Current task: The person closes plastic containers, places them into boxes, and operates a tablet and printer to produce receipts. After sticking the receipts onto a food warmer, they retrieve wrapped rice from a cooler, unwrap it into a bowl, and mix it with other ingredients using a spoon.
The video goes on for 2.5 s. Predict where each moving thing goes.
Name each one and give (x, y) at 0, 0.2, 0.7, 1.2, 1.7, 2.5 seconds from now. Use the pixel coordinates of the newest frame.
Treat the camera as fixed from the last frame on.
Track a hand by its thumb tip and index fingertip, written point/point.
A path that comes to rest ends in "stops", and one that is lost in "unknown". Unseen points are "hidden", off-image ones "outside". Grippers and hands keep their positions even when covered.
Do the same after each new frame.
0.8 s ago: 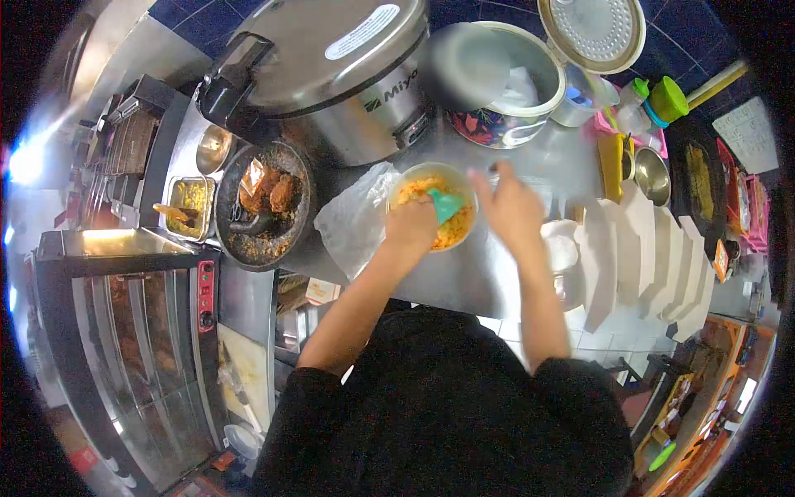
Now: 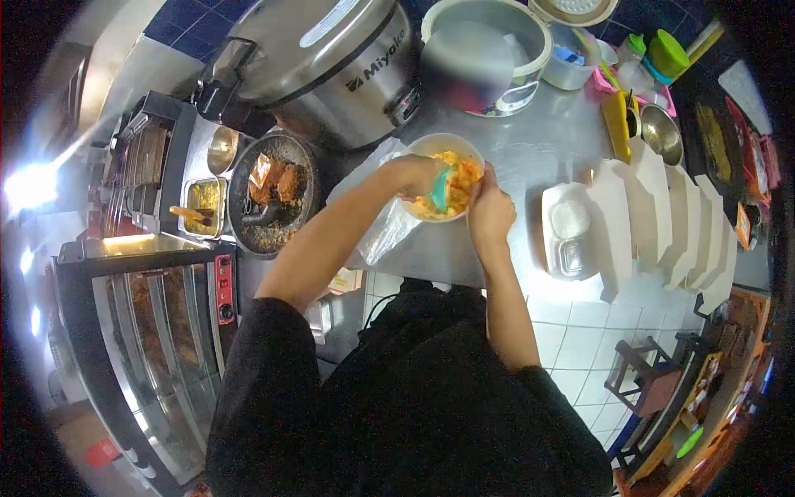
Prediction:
green plastic spoon: (440, 190) (460, 178) (454, 193) (460, 194) (454, 177) (452, 194)
left hand: (417, 193)/(420, 185) (437, 193)/(434, 188) (426, 180)/(419, 180) (430, 180)/(425, 178) (429, 180)/(423, 179) (424, 173)/(419, 171)

